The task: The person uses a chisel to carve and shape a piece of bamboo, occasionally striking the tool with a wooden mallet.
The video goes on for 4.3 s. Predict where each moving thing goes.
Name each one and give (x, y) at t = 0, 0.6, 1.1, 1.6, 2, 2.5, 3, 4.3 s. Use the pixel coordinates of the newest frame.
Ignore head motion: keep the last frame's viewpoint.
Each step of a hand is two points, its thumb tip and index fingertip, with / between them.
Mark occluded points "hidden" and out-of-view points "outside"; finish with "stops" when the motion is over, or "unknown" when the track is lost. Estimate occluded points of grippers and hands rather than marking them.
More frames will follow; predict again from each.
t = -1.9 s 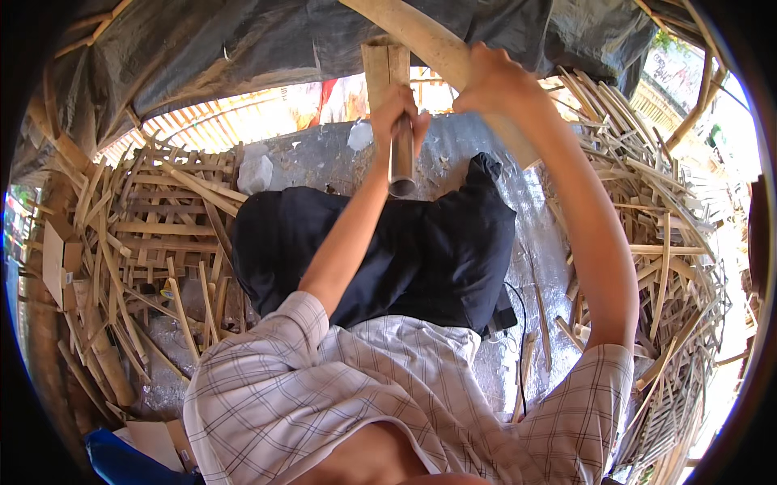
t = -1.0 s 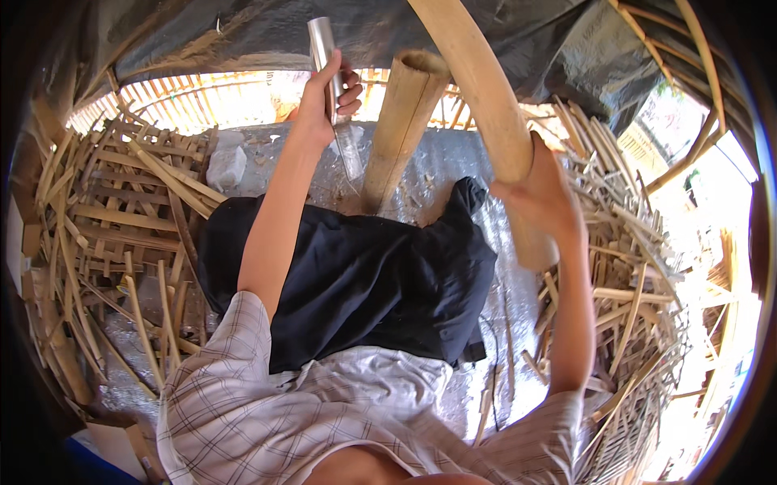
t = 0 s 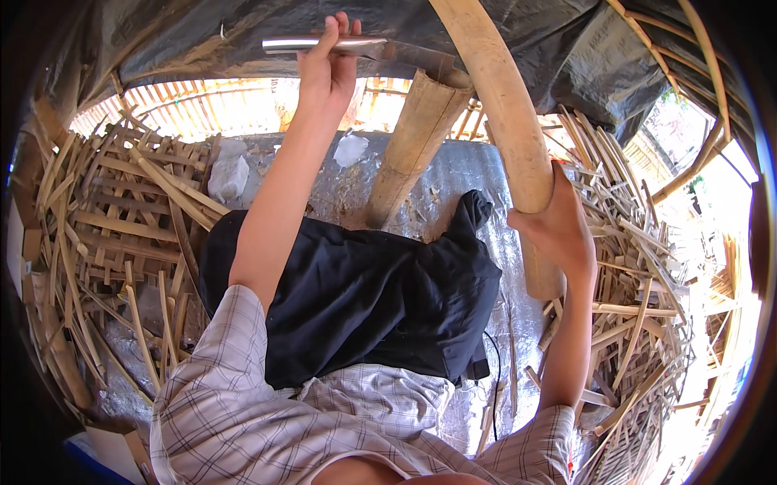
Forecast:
steel-handled chisel blade: (364, 48) (351, 52) (358, 47) (358, 50) (348, 44) (322, 78) (338, 97) (391, 112)
smooth bamboo mallet: (512, 127) (456, 237) (468, 233) (531, 158) (522, 165) (516, 164) (508, 160) (560, 138)
left hand: (326, 21)/(328, 25) (304, 19)/(315, 28) (325, 20)/(320, 27) (326, 24)/(316, 35) (327, 15)/(312, 28) (301, 51)/(299, 73) (332, 56)/(314, 82) (389, 79)/(371, 103)
right hand: (519, 211)/(541, 173) (460, 277)/(476, 251) (472, 268)/(461, 264) (524, 264)/(554, 223) (527, 279)/(565, 232) (522, 275)/(561, 229) (511, 270)/(546, 231) (561, 231)/(593, 183)

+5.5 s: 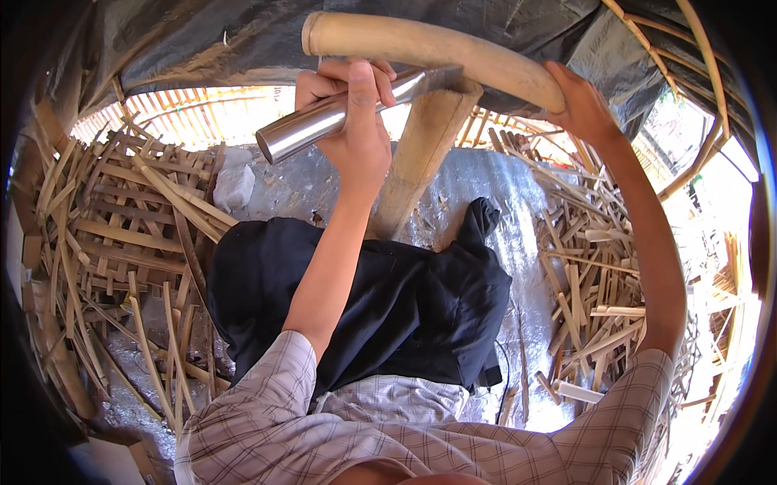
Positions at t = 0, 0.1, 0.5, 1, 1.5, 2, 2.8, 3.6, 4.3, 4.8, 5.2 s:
steel-handled chisel blade: (367, 102) (369, 106) (360, 107) (357, 108) (361, 110) (354, 126) (386, 114) (360, 102) (355, 97) (353, 91) (317, 97)
smooth bamboo mallet: (474, 56) (473, 57) (470, 56) (470, 57) (471, 58) (501, 150) (625, 156) (705, 146) (554, 156) (676, 92) (489, 164)
left hand: (368, 67)/(348, 93) (375, 71)/(352, 97) (361, 76)/(340, 104) (343, 76)/(329, 104) (352, 80)/(335, 107) (358, 84)/(343, 115) (405, 70)/(380, 99) (358, 63)/(344, 94) (350, 60)/(342, 88) (356, 52)/(345, 80) (308, 63)/(306, 90)
right hand: (549, 112)/(544, 62) (547, 112)/(542, 60) (546, 112)/(537, 57) (542, 124)/(538, 67) (541, 125)/(539, 67) (511, 212)/(513, 191) (594, 199)/(617, 141) (689, 136)/(686, 110) (566, 213)/(564, 171) (622, 81)/(653, 53) (497, 232)/(501, 187)

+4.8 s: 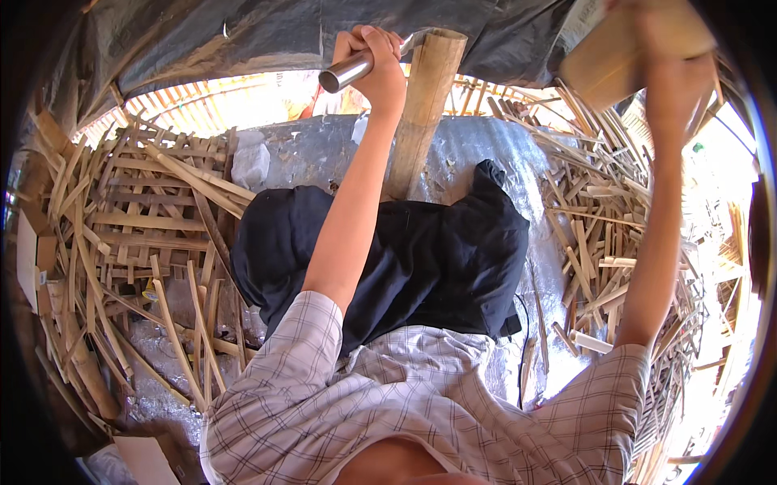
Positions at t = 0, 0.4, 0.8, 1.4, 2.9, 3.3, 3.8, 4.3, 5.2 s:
steel-handled chisel blade: (374, 58) (341, 65) (363, 62) (373, 60) (347, 63) (366, 75) (355, 76) (350, 78) (348, 77)
smooth bamboo mallet: (643, 42) (495, 111) (652, 76) (511, 109) (443, 164) stops
wide cracked bamboo tube: (420, 114) (420, 114) (420, 114) (420, 114) (410, 101) (424, 109) (414, 110) (395, 93) (379, 83)
left hand: (375, 26)/(366, 50) (331, 37)/(330, 60) (363, 32)/(354, 55) (371, 39)/(350, 56) (328, 90)/(318, 52) (308, 126)/(358, 59) (308, 104)/(332, 70) (330, 103)/(337, 74) (338, 84)/(345, 70)
right hand: (595, 37)/(622, 14) (508, 164)/(507, 133) (631, 39)/(636, 18) (478, 144)/(493, 136) (440, 153)/(431, 161) (443, 153)/(435, 162) (439, 156)/(433, 163) (441, 158)/(434, 165) (438, 163)/(433, 169)

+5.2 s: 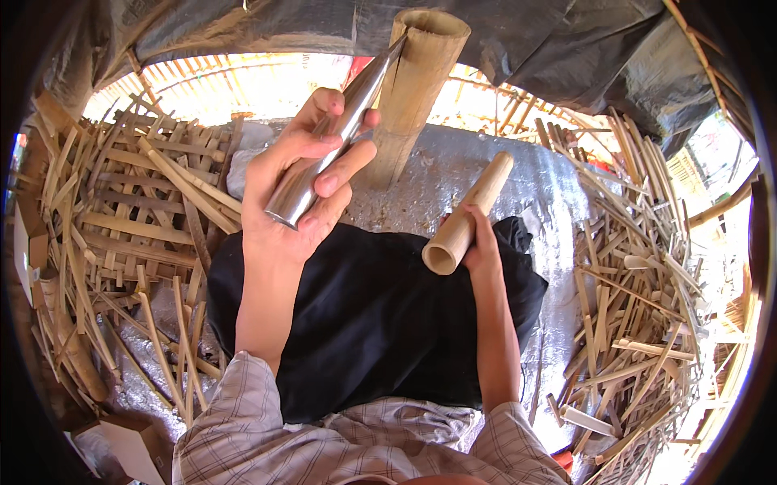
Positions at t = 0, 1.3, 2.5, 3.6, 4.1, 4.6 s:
steel-handled chisel blade: (342, 121) (332, 132) (293, 120) (322, 106) (333, 32) (318, 44)
smooth bamboo mallet: (471, 211) (545, 80) (441, 70) (422, 155) (488, 171) (522, 182)
wide cracked bamboo tube: (407, 99) (404, 87) (351, 122) (378, 131) (410, 92) (403, 103)
left hand: (324, 134)/(340, 106) (328, 132)/(325, 126) (292, 109)/(296, 96) (331, 116)/(323, 90) (303, 60)/(318, 17) (301, 71)/(283, 52)
right hand: (466, 204)/(459, 206) (551, 169)/(586, 103) (501, 179)/(513, 95) (410, 288)/(415, 247) (439, 282)/(445, 244) (466, 286)/(467, 240)

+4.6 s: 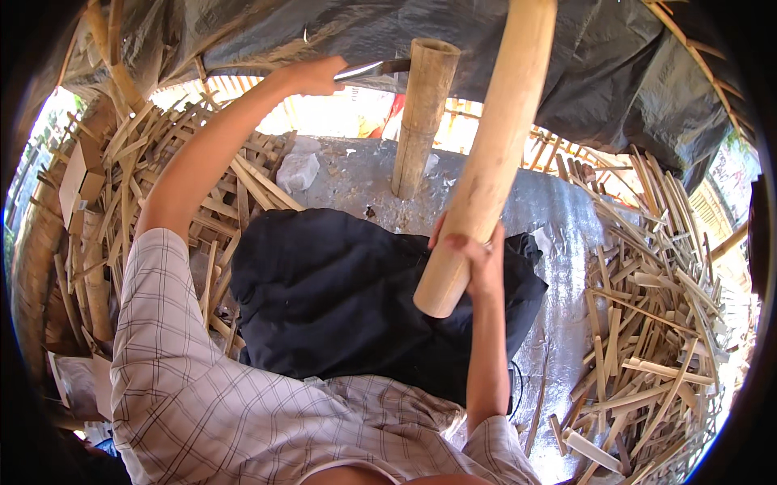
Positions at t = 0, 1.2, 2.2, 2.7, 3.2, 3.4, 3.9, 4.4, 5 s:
steel-handled chisel blade: (361, 72) (375, 78) (367, 94) (373, 97) (379, 96) (383, 98) (376, 105) (382, 103) (383, 105)
smooth bamboo mallet: (495, 158) (481, 66) (487, 81) (442, 149) (560, 65) (578, 31) (435, 150) (559, 14) (457, 129)
wide cracked bamboo tube: (421, 119) (426, 117) (420, 123) (410, 150) (425, 126) (427, 128) (412, 154) (426, 128) (422, 133)
left hand: (347, 89)/(335, 75) (337, 95)/(340, 87) (338, 108)/(344, 97) (351, 110)/(353, 96) (351, 113)/(355, 101) (356, 113)/(359, 100) (349, 120)/(355, 108) (357, 124)/(360, 107) (365, 130)/(360, 114)
right hand: (451, 239)/(457, 209) (438, 96)/(468, 61) (441, 18)/(455, 12) (440, 186)/(460, 165) (541, 10)/(554, 5) (552, 36)/(597, 16) (424, 171)/(431, 174) outside (438, 122)/(442, 140)

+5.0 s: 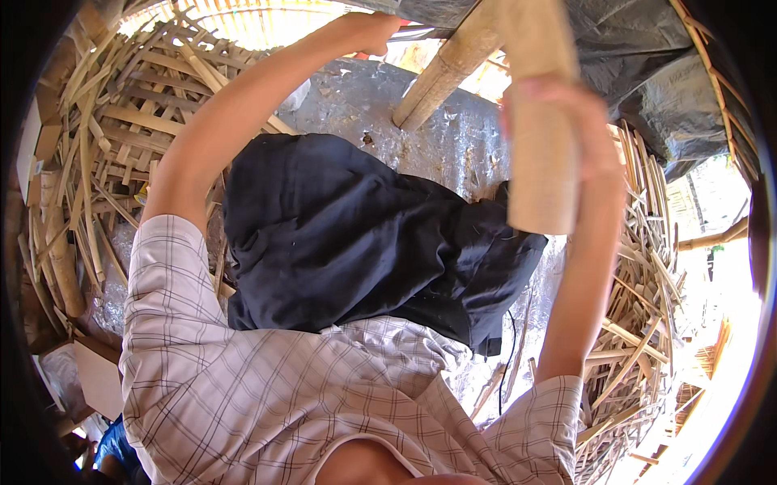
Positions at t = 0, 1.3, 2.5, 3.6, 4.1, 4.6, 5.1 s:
steel-handled chisel blade: (410, 29) (418, 56) (416, 67) (448, 87) (412, 71) (407, 68) (410, 62)
smooth bamboo mallet: (541, 91) (477, 115) (467, 109) (635, 84) (490, 103) (650, 61) (482, 113)
wide cracked bamboo tube: (449, 67) (504, 62) (507, 48) (495, 67) (450, 60) (472, 66) (495, 55)
left hand: (386, 52)/(381, 33) (415, 67)/(423, 61) (418, 75)/(417, 71) (450, 100)/(445, 95) (420, 86)/(411, 86) (378, 90)/(371, 91) (382, 80)/(374, 83)
right hand: (532, 80)/(513, 92) (448, 179)/(449, 170) (435, 193)/(433, 178) (562, 121)/(593, 110) (490, 176)/(492, 156) (584, 51)/(612, 43) (475, 149)/(478, 149)

